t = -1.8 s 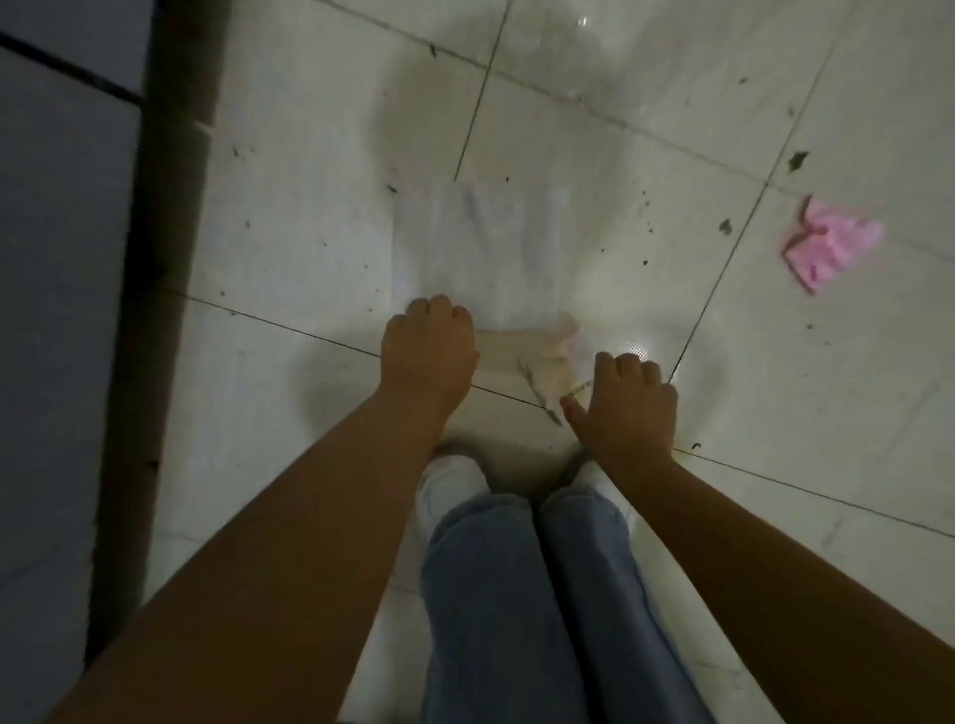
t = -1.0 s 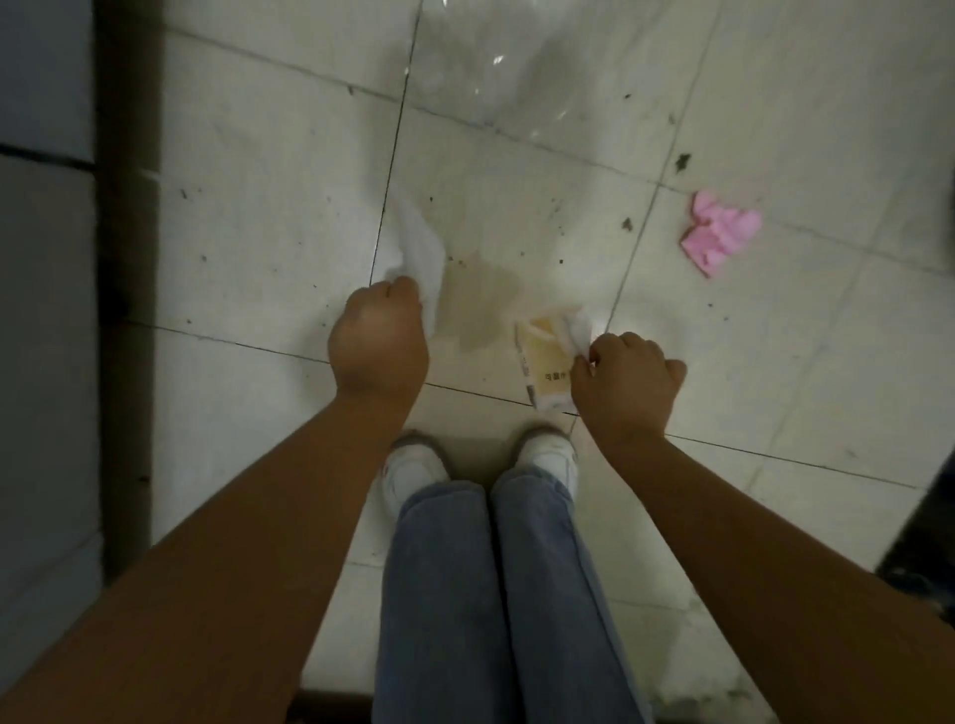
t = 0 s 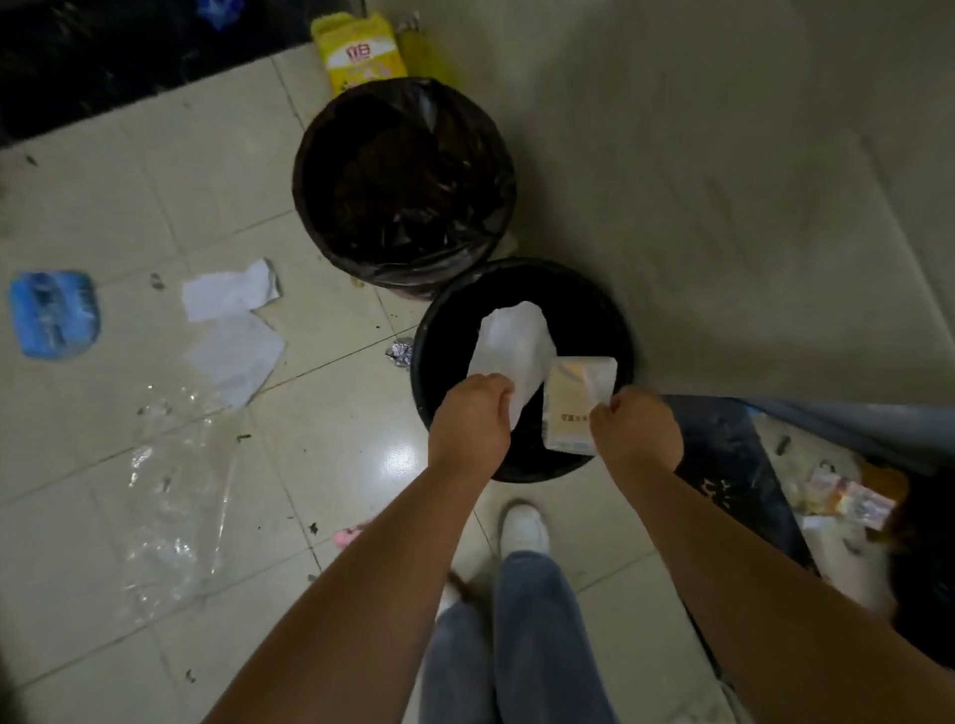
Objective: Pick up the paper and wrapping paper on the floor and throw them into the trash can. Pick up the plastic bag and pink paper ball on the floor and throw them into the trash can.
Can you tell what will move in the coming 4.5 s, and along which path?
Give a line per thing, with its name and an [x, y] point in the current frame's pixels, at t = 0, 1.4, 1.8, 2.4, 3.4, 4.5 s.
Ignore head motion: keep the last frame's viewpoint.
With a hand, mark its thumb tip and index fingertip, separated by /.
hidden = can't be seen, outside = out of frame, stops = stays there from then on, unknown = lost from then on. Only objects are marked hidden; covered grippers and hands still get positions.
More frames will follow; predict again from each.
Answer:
large clear plastic bag: [179, 503] [185, 504] [175, 488] [177, 492] [517, 263] [472, 392]
crumpled pink paper: [349, 536] [349, 536] [349, 540] [285, 590] [650, 448] hidden
left hand: [496, 388]/[502, 375] [209, 571]/[207, 557] [198, 553]/[202, 549] [89, 617]/[92, 615] [555, 407]/[565, 394] [424, 346]/[435, 302]
right hand: [604, 402]/[615, 406] [337, 562]/[362, 534] [337, 551]/[355, 539] [274, 606]/[279, 606] [656, 443]/[659, 435] [479, 351]/[498, 343]

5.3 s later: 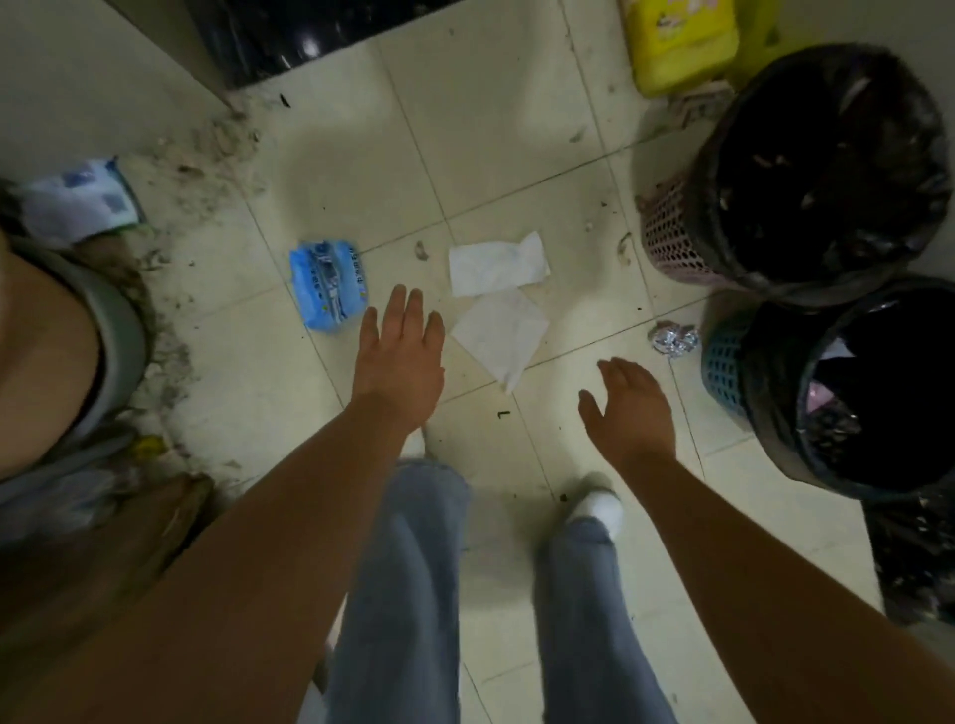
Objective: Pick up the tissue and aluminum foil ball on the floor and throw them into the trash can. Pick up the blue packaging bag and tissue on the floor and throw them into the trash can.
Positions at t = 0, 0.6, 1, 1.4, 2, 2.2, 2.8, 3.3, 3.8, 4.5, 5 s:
square white tissue: [501, 336] [501, 336] [495, 326] [542, 348] outside [942, 404] [813, 382] [813, 382] hidden hidden hidden
aluminum foil ball: [673, 339] [673, 339] [663, 336] [631, 368] outside [923, 477] [789, 396] [789, 396] hidden hidden hidden
light blue packaging bag: [328, 284] [328, 284] [328, 284] [328, 284] [328, 284] [328, 284] [328, 284] [328, 284] [328, 284] [332, 276] [343, 221]
folded white tissue: [498, 264] [498, 264] [498, 264] [498, 264] [498, 264] [498, 264] [498, 264] [498, 264] [498, 264] [498, 264] [486, 249]
left hand: [442, 357]/[433, 293] [541, 359]/[525, 329] [518, 353]/[519, 337] [515, 370]/[520, 366] outside outside [886, 389]/[898, 346] [620, 257]/[603, 184] [253, 291]/[224, 241] [338, 284]/[328, 293] [326, 220]/[318, 232]
right hand: [583, 390]/[603, 359] [655, 362]/[678, 348] [654, 340]/[677, 328] [627, 372]/[640, 359] outside outside [905, 441]/[914, 414] [837, 273]/[811, 241] [426, 313]/[449, 283] [454, 285]/[477, 271] [467, 253]/[472, 264]

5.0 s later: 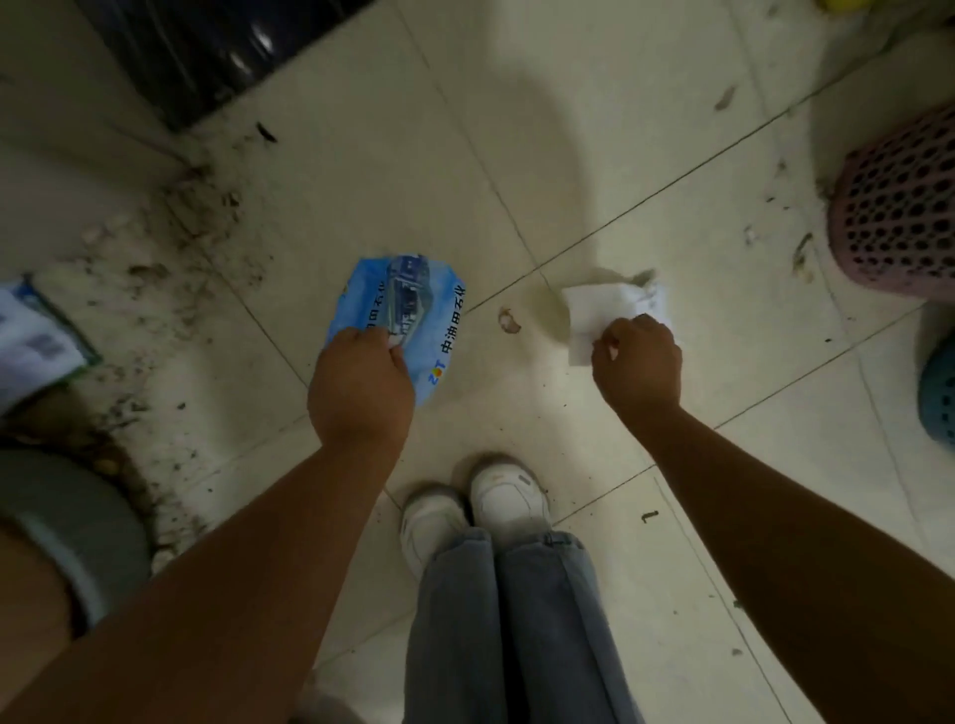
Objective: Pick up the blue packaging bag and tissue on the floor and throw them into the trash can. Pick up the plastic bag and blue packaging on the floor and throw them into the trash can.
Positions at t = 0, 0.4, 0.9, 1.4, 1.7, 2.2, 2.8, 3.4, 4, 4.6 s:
light blue packaging bag: [400, 316] [741, 8] outside outside outside stops
folded white tissue: [615, 311] [915, 198] outside outside outside stops
right hand: [606, 334]/[609, 345] outside unknown

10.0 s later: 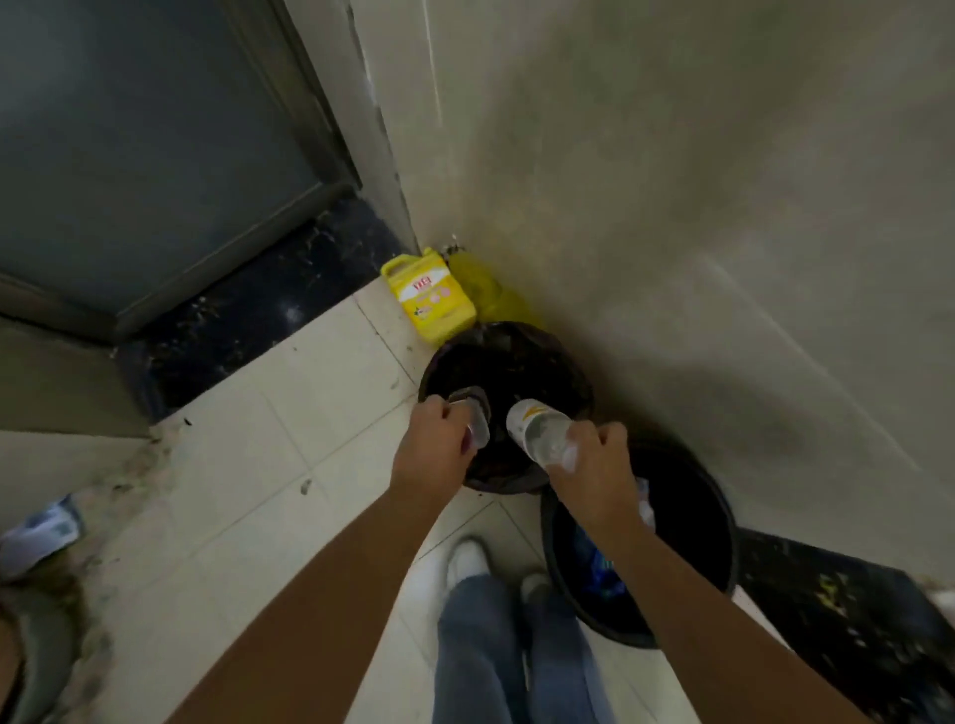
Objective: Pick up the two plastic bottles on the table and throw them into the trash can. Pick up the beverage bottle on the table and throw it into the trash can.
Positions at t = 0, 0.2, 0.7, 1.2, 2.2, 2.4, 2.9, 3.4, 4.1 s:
clear bottle with white label: [542, 433] [512, 423] [493, 436] stops
clear bottle with magenta cap: [470, 417] [468, 415] [451, 372] hidden hidden hidden hidden hidden hidden
left hand: [468, 433]/[463, 403] [473, 438]/[466, 410] [415, 378]/[402, 344] unknown
right hand: [554, 459]/[568, 430] [510, 446]/[527, 422] [464, 408]/[482, 394] unknown

